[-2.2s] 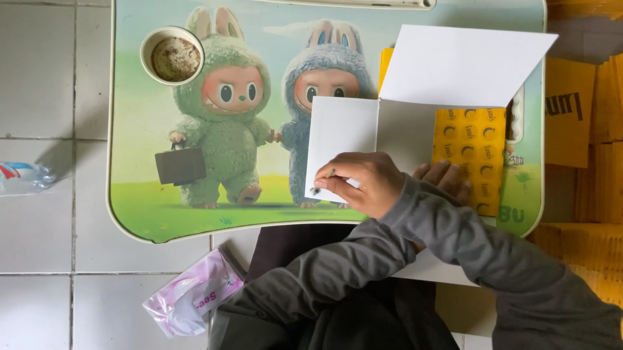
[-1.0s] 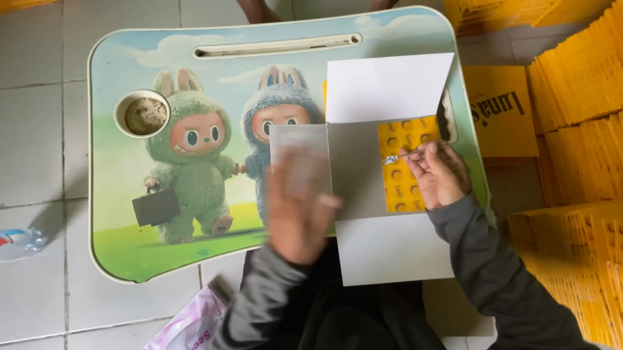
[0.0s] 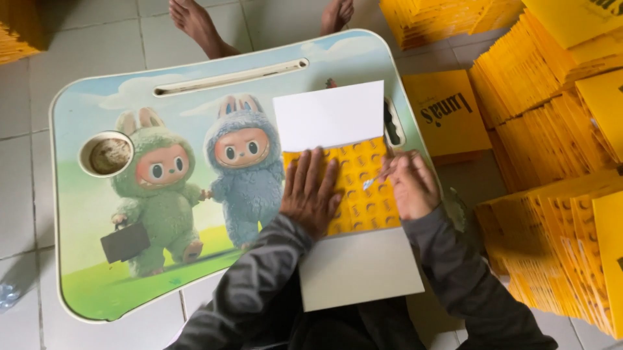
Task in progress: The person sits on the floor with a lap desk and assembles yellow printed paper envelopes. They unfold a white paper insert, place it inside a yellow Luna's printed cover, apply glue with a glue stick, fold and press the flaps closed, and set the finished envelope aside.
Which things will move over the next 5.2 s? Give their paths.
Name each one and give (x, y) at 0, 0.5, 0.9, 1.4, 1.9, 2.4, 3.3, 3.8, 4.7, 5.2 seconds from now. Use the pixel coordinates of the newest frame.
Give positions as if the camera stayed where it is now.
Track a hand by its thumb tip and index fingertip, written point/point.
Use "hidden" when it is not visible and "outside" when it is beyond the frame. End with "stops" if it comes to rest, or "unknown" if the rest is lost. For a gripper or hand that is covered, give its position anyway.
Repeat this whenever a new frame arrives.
yellow Luna's envelope with white-lined flaps: (343, 187) (359, 195) (362, 192) (353, 199) (351, 206) stops
thin glue applicator stick: (381, 176) (483, 211) (449, 215) (445, 222) (425, 156) (406, 103) (397, 101) (389, 105) (381, 104) (306, 120)
left hand: (341, 192)/(337, 160) (371, 202)/(376, 166) (378, 202)/(379, 169) (374, 197)/(372, 165) (374, 203)/(373, 168) (373, 203)/(372, 170) stops
right hand: (405, 162)/(398, 165) (489, 210)/(491, 205) (451, 215)/(453, 212) (455, 220)/(455, 220) (446, 155)/(444, 151) (422, 99)/(419, 97) (406, 92)/(402, 94) (398, 94)/(395, 92) (387, 96)/(382, 92) (310, 120)/(301, 115)

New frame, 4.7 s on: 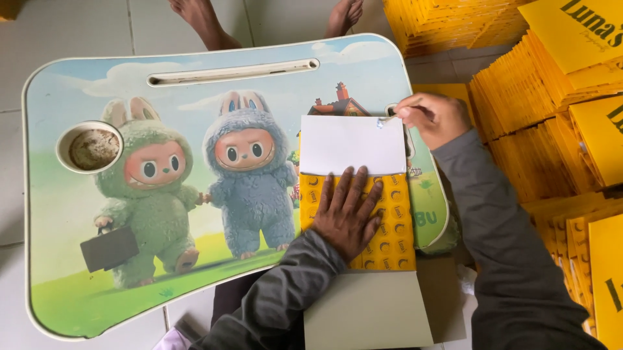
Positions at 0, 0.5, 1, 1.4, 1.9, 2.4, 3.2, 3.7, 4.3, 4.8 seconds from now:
yellow Luna's envelope with white-lined flaps: (356, 220) (356, 219) (356, 219) (357, 220) (359, 219) (359, 219) (360, 219) (370, 224) (364, 206) (366, 171)
thin glue applicator stick: (392, 118) (319, 130) (317, 126) (412, 112) (421, 152) (423, 169) (433, 144) (421, 210) (451, 242) (414, 167)
left hand: (377, 218)/(379, 184) (378, 217)/(377, 186) (377, 217)/(375, 189) (378, 217)/(378, 184) (381, 217)/(380, 183) (382, 216)/(382, 182) (383, 215)/(380, 182) (328, 152)/(305, 118) (366, 194)/(365, 182) (375, 190)/(392, 165)
right hand: (400, 111)/(395, 107) (322, 130)/(313, 125) (323, 127)/(313, 122) (421, 113)/(419, 108) (431, 149)/(430, 143) (430, 168)/(422, 165) (463, 152)/(457, 142) (444, 208)/(434, 208) (469, 225)/(462, 225) (443, 157)/(433, 157)

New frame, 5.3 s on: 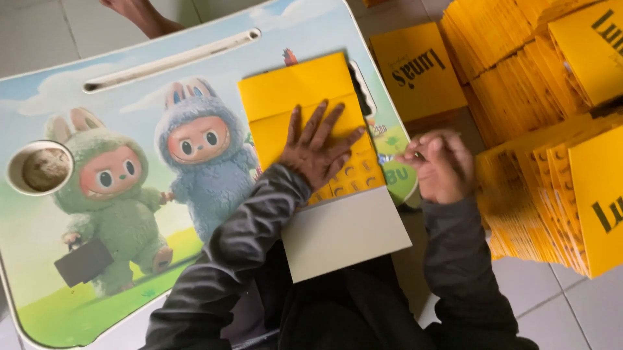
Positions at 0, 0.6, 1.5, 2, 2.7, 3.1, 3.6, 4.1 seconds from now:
yellow Luna's envelope with white-lined flaps: (311, 134) (305, 118) (302, 105) (302, 101) (298, 102) stops
thin glue applicator stick: (402, 157) (400, 180) (454, 171) (420, 183) (449, 199) (398, 169) (411, 203) (404, 196)
left hand: (348, 154)/(364, 132) (365, 176)/(362, 119) (362, 173)/(356, 111) (363, 168)/(358, 110) stops
right hand: (436, 142)/(424, 139) (412, 179)/(415, 172) (469, 179)/(473, 174) (422, 186)/(423, 181) (480, 199)/(480, 195) (415, 167)/(416, 162) (426, 198)/(425, 192) (419, 195)/(420, 187)

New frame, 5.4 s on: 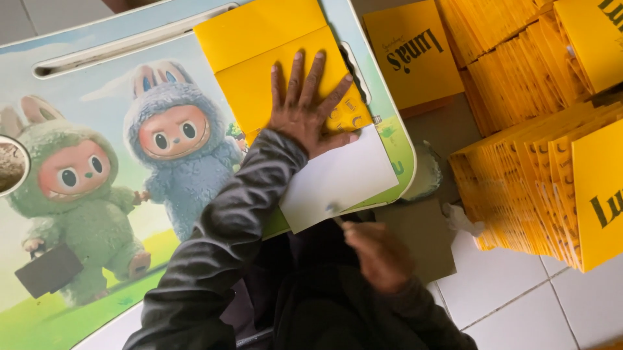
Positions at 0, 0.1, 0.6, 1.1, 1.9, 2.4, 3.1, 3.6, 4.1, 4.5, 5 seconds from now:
yellow Luna's envelope with white-lined flaps: (284, 73) (283, 73) (282, 76) (282, 77) (289, 86) stops
thin glue applicator stick: (339, 219) (375, 199) (319, 227) (309, 232) (287, 210) (303, 228) (305, 232) (295, 201) (357, 261) (345, 237) (356, 128)
left hand: (356, 139)/(349, 77) (356, 140)/(349, 77) (354, 140)/(347, 78) (354, 141)/(346, 78) (334, 153)/(342, 87) (334, 154)/(342, 86) (335, 156)/(345, 88) (336, 156)/(346, 87) (334, 144)/(345, 90) (319, 77)/(336, 83) (317, 135)/(338, 87)
right hand: (353, 241)/(350, 233) (386, 224)/(383, 216) (334, 246)/(330, 238) (322, 254)/(319, 246) (306, 228)/(292, 217) (325, 246)/(307, 237) (321, 256)/(304, 248) (313, 215)/(295, 209) (370, 265)/(367, 260) (357, 230)/(351, 235) (376, 96)/(363, 113)

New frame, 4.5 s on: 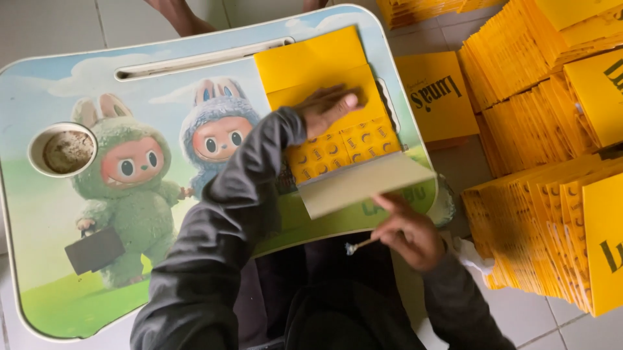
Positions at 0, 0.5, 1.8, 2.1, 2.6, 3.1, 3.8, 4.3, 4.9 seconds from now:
yellow Luna's envelope with white-lined flaps: (328, 107) (326, 105) (350, 152) (355, 155) (352, 164) (334, 165) stops
thin glue applicator stick: (366, 242) (381, 145) hidden hidden hidden hidden hidden hidden hidden
crumpled white cloth: (471, 257) (471, 257) (471, 257) (461, 245) (405, 196) (370, 137) (295, 185) (283, 136) (319, 135)
left hand: (355, 97)/(366, 105) (342, 149)/(367, 109) (368, 194)/(393, 176) (378, 204)/(396, 193) (381, 214)/(389, 206) (367, 255)/(379, 206) (358, 239)/(367, 205) stops
right hand: (378, 236)/(371, 241) (401, 118)/(389, 132) (438, 253)/(442, 240) (457, 252)/(458, 241) (428, 211)/(423, 191) (358, 173)/(353, 140) (311, 208)/(288, 198) (291, 177)/(276, 144) (312, 185)/(304, 142)

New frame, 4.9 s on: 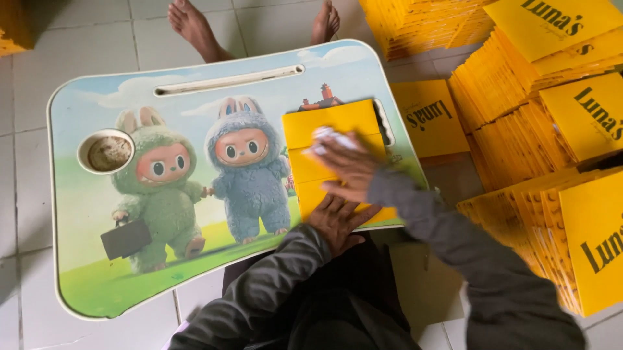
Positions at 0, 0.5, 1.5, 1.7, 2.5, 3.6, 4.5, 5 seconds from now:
yellow Luna's envelope with white-lined flaps: (341, 167) (339, 164) (346, 167) (346, 166) (347, 183) (458, 93) (432, 108) (429, 114)
crumpled white cloth: (329, 141) (308, 172) (384, 152) (440, 170) hidden hidden hidden (469, 248)
folded yellow Luna's cover: (596, 243) (596, 243) (596, 243) (596, 243) (596, 243) (596, 243) (596, 243) (557, 222)
left hand: (369, 239)/(377, 207) (365, 238)/(376, 210) (357, 233)/(386, 205) (360, 235)/(387, 205) (361, 237)/(380, 209) (382, 140)/(376, 115) (437, 104)/(407, 102) (526, 185)/(522, 162)
right hand: (323, 187)/(315, 149) (326, 190)/(308, 190) (396, 178)/(386, 163) (449, 191)/(451, 180) (450, 212)/(452, 193) (477, 136)/(496, 109) (460, 120)/(479, 108) (570, 277)/(584, 278)

